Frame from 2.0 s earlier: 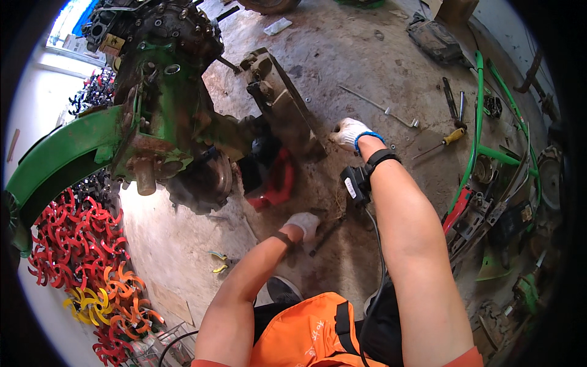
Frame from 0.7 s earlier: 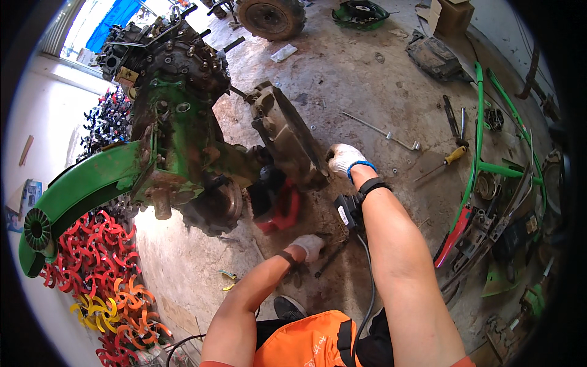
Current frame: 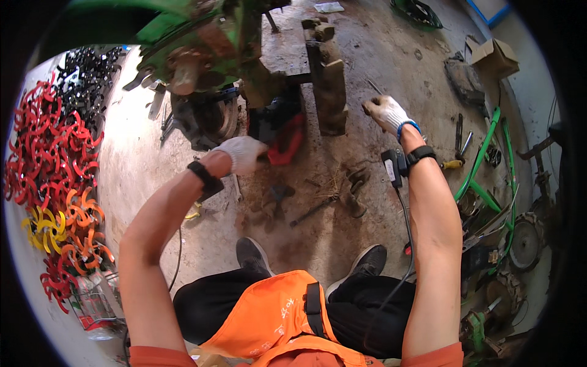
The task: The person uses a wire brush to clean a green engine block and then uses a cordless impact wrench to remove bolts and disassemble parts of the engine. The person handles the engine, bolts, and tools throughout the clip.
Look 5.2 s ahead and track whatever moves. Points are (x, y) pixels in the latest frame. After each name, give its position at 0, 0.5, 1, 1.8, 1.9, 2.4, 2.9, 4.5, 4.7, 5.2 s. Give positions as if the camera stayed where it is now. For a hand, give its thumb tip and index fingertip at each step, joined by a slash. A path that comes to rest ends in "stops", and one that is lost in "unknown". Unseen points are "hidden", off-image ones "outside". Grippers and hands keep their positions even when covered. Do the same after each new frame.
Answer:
dark offset ring wrench: (312, 212) (312, 212) (312, 212) (317, 220) (312, 219) (244, 195) (252, 201) (224, 222) stops
left hand: (266, 168)/(264, 156) (231, 208)/(230, 204) (244, 194)/(240, 189) (228, 212)/(224, 209) (228, 212)/(224, 208) (257, 213)/(263, 202) (260, 215)/(264, 210) (213, 226)/(202, 212) (215, 227)/(204, 213) (216, 228)/(207, 216)
right hand: (365, 107)/(368, 110) (342, 189)/(342, 181) (389, 187)/(386, 168) (329, 218)/(325, 216) (324, 221)/(321, 217) (254, 199)/(260, 196) (275, 184)/(281, 178) (245, 63)/(247, 49) (246, 61)/(251, 48) (249, 59)/(254, 46)

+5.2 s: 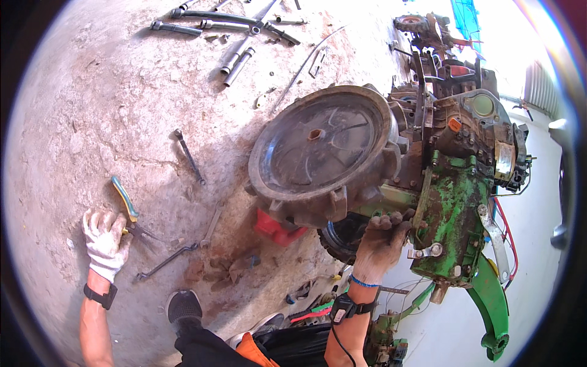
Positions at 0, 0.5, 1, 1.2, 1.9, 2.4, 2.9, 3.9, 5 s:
right hand: (407, 227)/(410, 211) (405, 225)/(408, 213) (390, 215)/(392, 205) (389, 212)/(395, 201) (398, 218)/(398, 204) (399, 217)/(403, 206) (398, 217)/(400, 205) (397, 219)/(396, 205) (395, 217)/(391, 206)

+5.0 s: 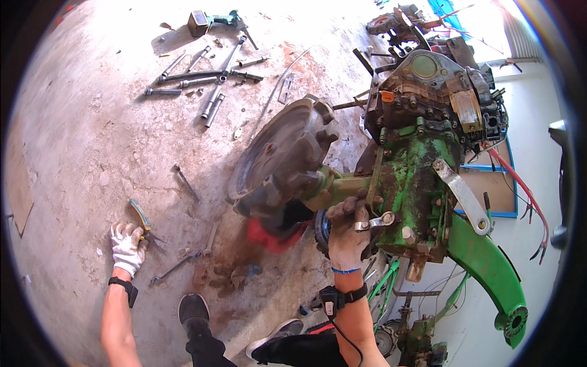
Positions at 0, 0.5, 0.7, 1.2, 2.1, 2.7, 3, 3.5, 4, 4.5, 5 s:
yellow-handled pliers: (147, 228) (157, 288) (145, 362) hidden outside outside outside outside (216, 36) (226, 69) (207, 73)
left hand: (143, 243)/(140, 230) (160, 297)/(152, 289) (153, 360)/(136, 344) unknown
right hand: (360, 203)/(356, 194) (282, 290)/(273, 278) outside/(261, 348) (501, 255)/(487, 215) (401, 126)/(384, 141) (252, 272)/(247, 282) (201, 144)/(209, 184) (298, 109)/(297, 123) (293, 156)/(318, 169) (269, 165)/(307, 176) (283, 159)/(312, 184)

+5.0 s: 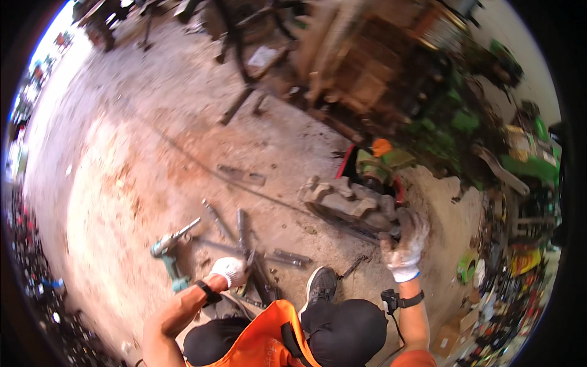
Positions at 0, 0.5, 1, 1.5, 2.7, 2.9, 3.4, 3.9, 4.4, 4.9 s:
teal cordless impact wrench: (170, 262) (171, 262) (184, 256) (262, 203) (294, 177) (297, 176) (298, 174) (296, 175) (297, 176) (283, 185)
left hand: (250, 273)/(240, 273) (183, 268)/(166, 264) (195, 255)/(192, 250) (271, 188)/(274, 200) (304, 168)/(308, 177) (306, 168)/(309, 175) (315, 166)/(319, 175) (316, 169)/(317, 177) (313, 174)/(309, 181) (302, 179)/(298, 187)
right hand: (381, 234)/(402, 211) (355, 235)/(354, 213) (305, 199)/(297, 184) (344, 156)/(339, 132) (348, 150)/(350, 112) (347, 151)/(349, 113) (345, 146)/(347, 112) (339, 139)/(353, 113) (342, 142)/(355, 109) (333, 160)/(342, 130)

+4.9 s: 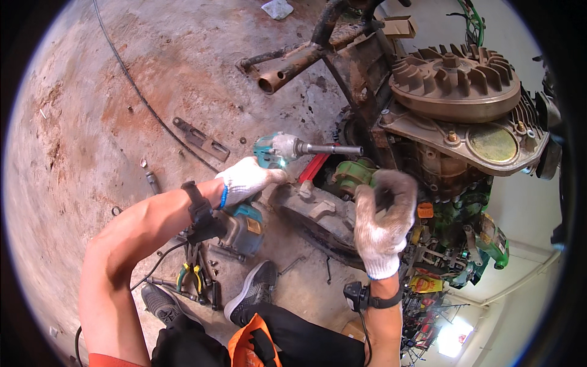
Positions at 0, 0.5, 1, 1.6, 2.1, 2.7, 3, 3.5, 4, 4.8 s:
teal cordless impact wrench: (262, 177) (270, 171) (271, 167) (276, 172) (281, 170) (278, 172) (277, 174) (238, 191) (215, 209) (199, 238)
left hand: (289, 177)/(275, 182) (296, 171)/(282, 179) (305, 168)/(299, 176) (303, 176)/(297, 182) (295, 170)/(282, 167) (301, 171)/(292, 175) (302, 170)/(291, 178) (255, 184)/(246, 192) (228, 197)/(223, 202) (202, 221)/(198, 226)
right hand: (358, 187)/(382, 160) (344, 145)/(342, 137) (353, 138)/(351, 131) (363, 136)/(353, 130) (357, 130)/(341, 131) (350, 132)/(338, 134) (356, 145)/(348, 139) (379, 161)/(373, 151) (380, 189)/(361, 180) (388, 175)/(370, 179)

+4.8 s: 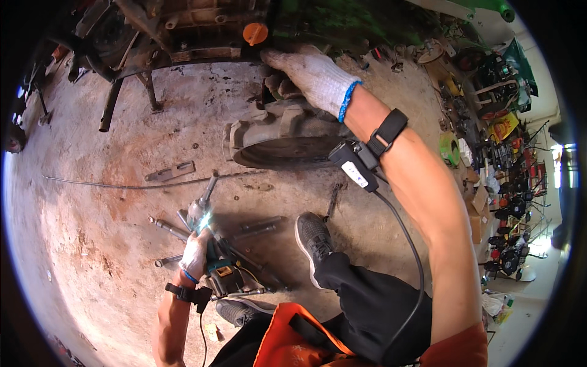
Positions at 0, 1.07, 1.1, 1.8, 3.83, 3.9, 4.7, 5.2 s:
teal cordless impact wrench: (204, 237) (207, 233) (207, 233) (191, 239) stops
left hand: (210, 224)/(213, 230) (220, 228)/(207, 233) (220, 229)/(206, 235) (148, 133)/(151, 138) (144, 90)/(142, 83) (150, 92)/(144, 82) (125, 104)/(128, 99) (146, 177)/(143, 170)
right hand: (261, 54)/(265, 73) (266, 56)/(273, 65) (265, 58)/(273, 65) (269, 51)/(272, 59) outside outside outside (349, 53)/(344, 51)

